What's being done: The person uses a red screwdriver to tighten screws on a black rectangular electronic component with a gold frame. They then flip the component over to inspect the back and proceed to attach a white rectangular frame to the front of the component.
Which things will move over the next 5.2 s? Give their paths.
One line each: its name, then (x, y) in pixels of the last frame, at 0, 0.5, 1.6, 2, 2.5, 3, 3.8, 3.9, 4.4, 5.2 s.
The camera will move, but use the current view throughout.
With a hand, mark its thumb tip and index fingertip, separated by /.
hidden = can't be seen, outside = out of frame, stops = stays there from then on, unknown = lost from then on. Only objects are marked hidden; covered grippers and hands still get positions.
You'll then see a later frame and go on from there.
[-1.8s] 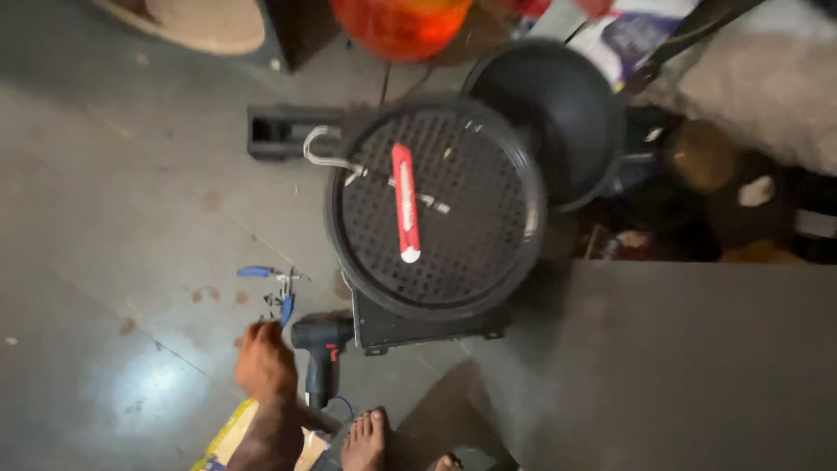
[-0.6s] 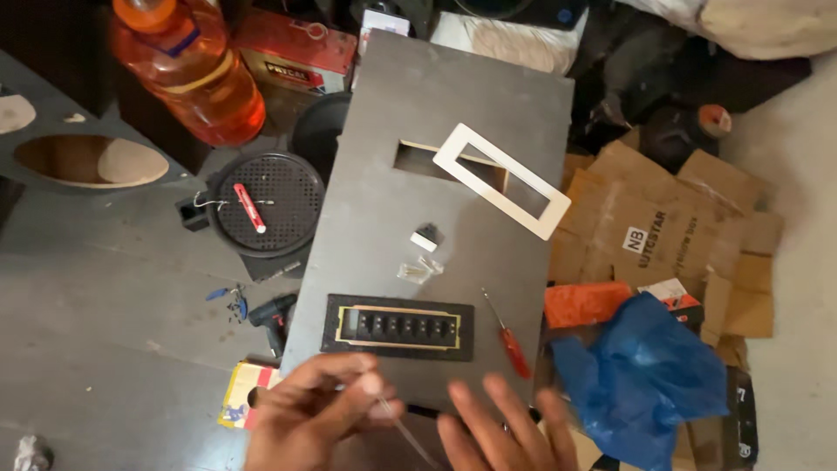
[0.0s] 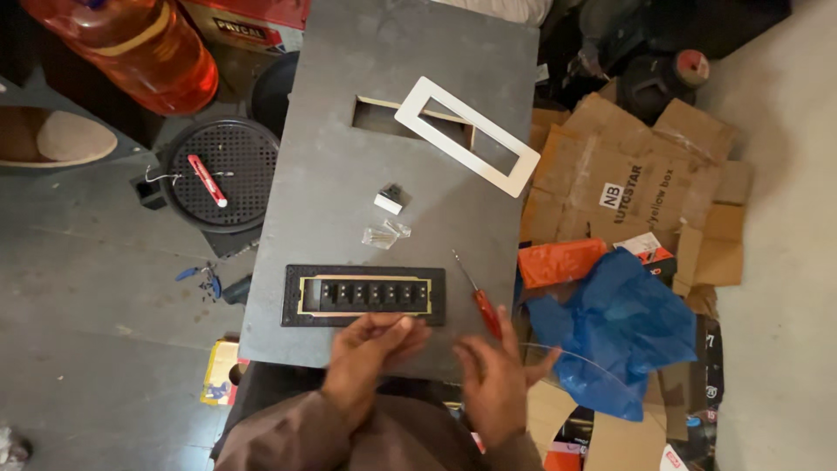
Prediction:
black switch panel with gold frame: (365, 296) (365, 296) (411, 299) (412, 303) (410, 301) (417, 298) (449, 302) (450, 302) (450, 300) (444, 298)
thin bare wire: (536, 347) (516, 381) (562, 289) (559, 291) (552, 284) (549, 275) (555, 286) stops
left hand: (407, 324)/(410, 322) (464, 334)/(462, 333) (334, 303)/(322, 288) (365, 311)/(354, 273) (365, 303)/(360, 280) stops
right hand: (461, 348)/(460, 339) (514, 385)/(522, 361) (480, 308)/(478, 301) (477, 308)/(475, 300) (476, 306)/(475, 300) (477, 301)/(472, 296) (478, 310)/(475, 302) (477, 309)/(474, 301) (476, 309)/(473, 302) (465, 303)/(464, 297)

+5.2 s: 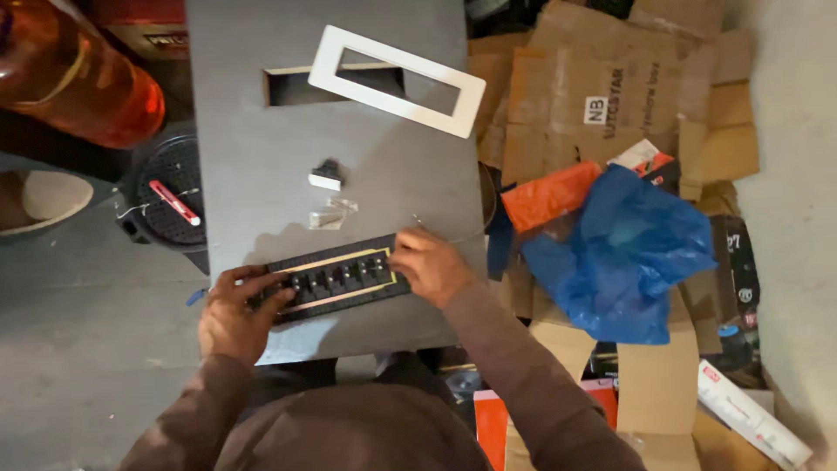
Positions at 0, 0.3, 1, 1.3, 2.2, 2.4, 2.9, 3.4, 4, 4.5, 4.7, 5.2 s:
thin bare wire: (484, 228) (473, 231) (481, 228) (478, 220) (475, 230) (470, 238) (467, 214) (461, 214) (462, 208) stops
left hand: (289, 295)/(278, 276) (289, 294)/(279, 275) (289, 294)/(278, 272) (318, 295)/(309, 260) (347, 286)/(348, 260) (347, 285)/(349, 260) (348, 285)/(348, 257) (350, 290)/(352, 269) (351, 292)/(357, 268) (347, 292)/(352, 267) (348, 291)/(349, 259) (342, 293)/(333, 271)

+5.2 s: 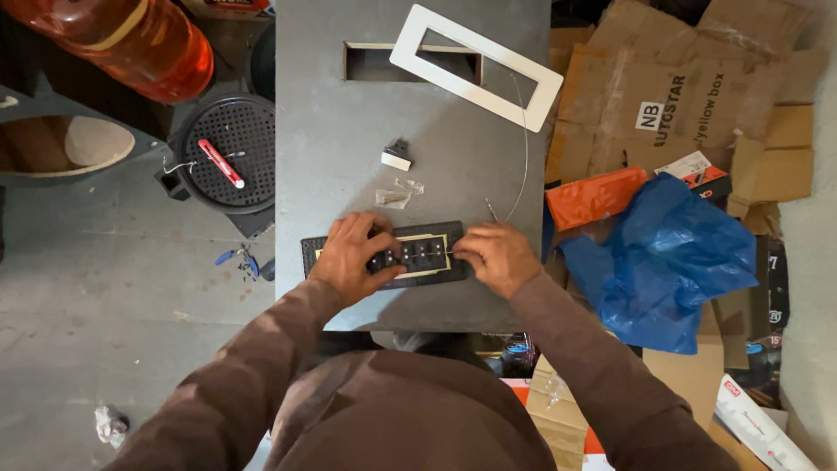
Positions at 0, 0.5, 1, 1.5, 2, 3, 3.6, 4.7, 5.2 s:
thin bare wire: (518, 200) (521, 198) (507, 214) (503, 200) (515, 222) (514, 231) (519, 236) (511, 234) (506, 228)
left hand: (398, 273)/(392, 251) (398, 272)/(395, 254) (400, 273)/(397, 247) (396, 272)/(381, 246) (389, 276)/(376, 257) (380, 264)/(363, 241) (382, 263)/(367, 243) (381, 263)/(367, 245) (377, 272)/(335, 231)

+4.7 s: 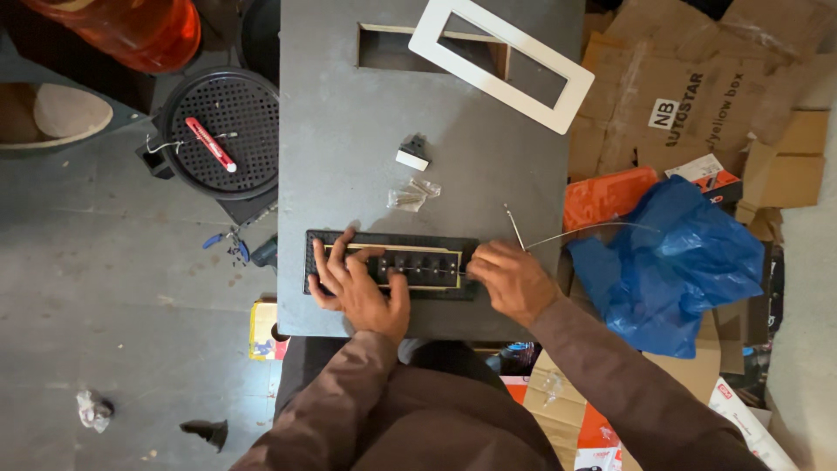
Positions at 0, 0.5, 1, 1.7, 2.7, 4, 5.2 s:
thin bare wire: (534, 245) (530, 240) (529, 246) (530, 237) (529, 246) (558, 276) (547, 265)
left hand: (393, 272)/(378, 252) (388, 282)/(344, 237) (380, 273)/(346, 239) (381, 271)/(356, 242) (376, 268)/(356, 242) (364, 268)/(356, 237) (366, 268)/(354, 237)
right hand: (480, 279)/(473, 271) (469, 280)/(466, 269) (471, 274)/(472, 266) (476, 267)/(471, 259) (475, 265)/(466, 256) (483, 271)/(477, 264) (477, 271)/(476, 265)

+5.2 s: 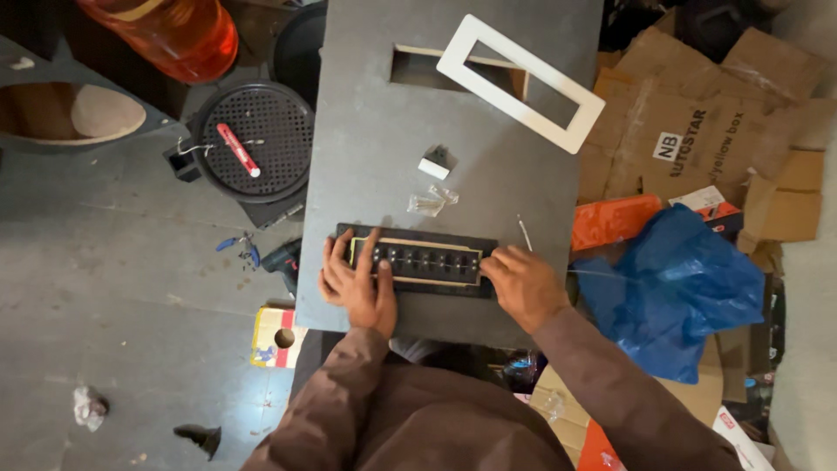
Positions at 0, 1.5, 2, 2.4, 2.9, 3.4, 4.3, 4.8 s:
thin bare wire: (555, 270) (498, 270) (496, 272) (492, 270) (487, 271) (487, 272) (493, 274) (494, 278)
left hand: (385, 264)/(376, 235) (367, 282)/(361, 261) (366, 281)/(361, 265) (365, 279)/(357, 258) (365, 278)/(357, 261) (358, 279)/(353, 262) stops

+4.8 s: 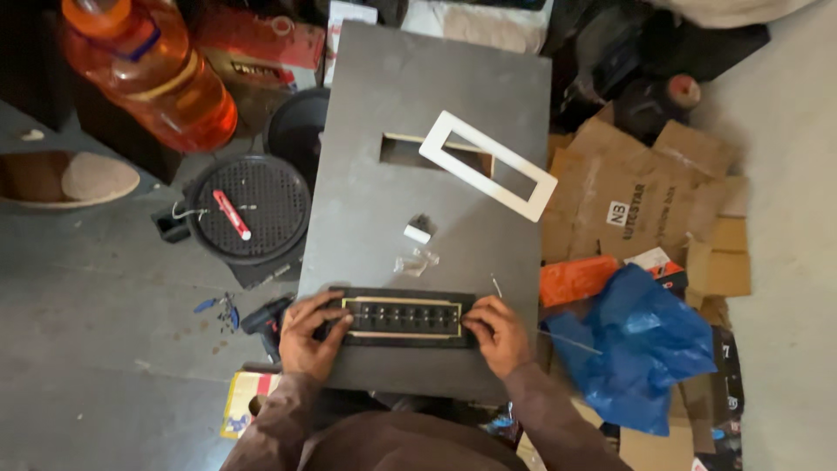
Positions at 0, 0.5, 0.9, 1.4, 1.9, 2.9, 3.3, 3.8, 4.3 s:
black switch panel with gold frame: (402, 317) (400, 321) (401, 322) (401, 323) (402, 323) (402, 322) (402, 318) (403, 301) (405, 294)
thin bare wire: (473, 322) (471, 324) (471, 323) (471, 325) (471, 325) (470, 325) (468, 321) (467, 304) (469, 298)
left hand: (348, 320)/(345, 311) (346, 324)/(342, 313) (346, 325)/(343, 316) (346, 326)/(344, 319) (347, 326)/(345, 319) (344, 324)/(341, 319) (346, 322)/(342, 316) (347, 300)/(343, 293) (347, 297)/(344, 289)
right hand: (468, 322)/(468, 317) (466, 325)/(466, 320) (465, 327)/(468, 324) (465, 327)/(470, 326) (468, 328)/(472, 323) (465, 327)/(470, 321) (469, 324)/(473, 316) (468, 306)/(473, 302) (468, 300)/(472, 296)

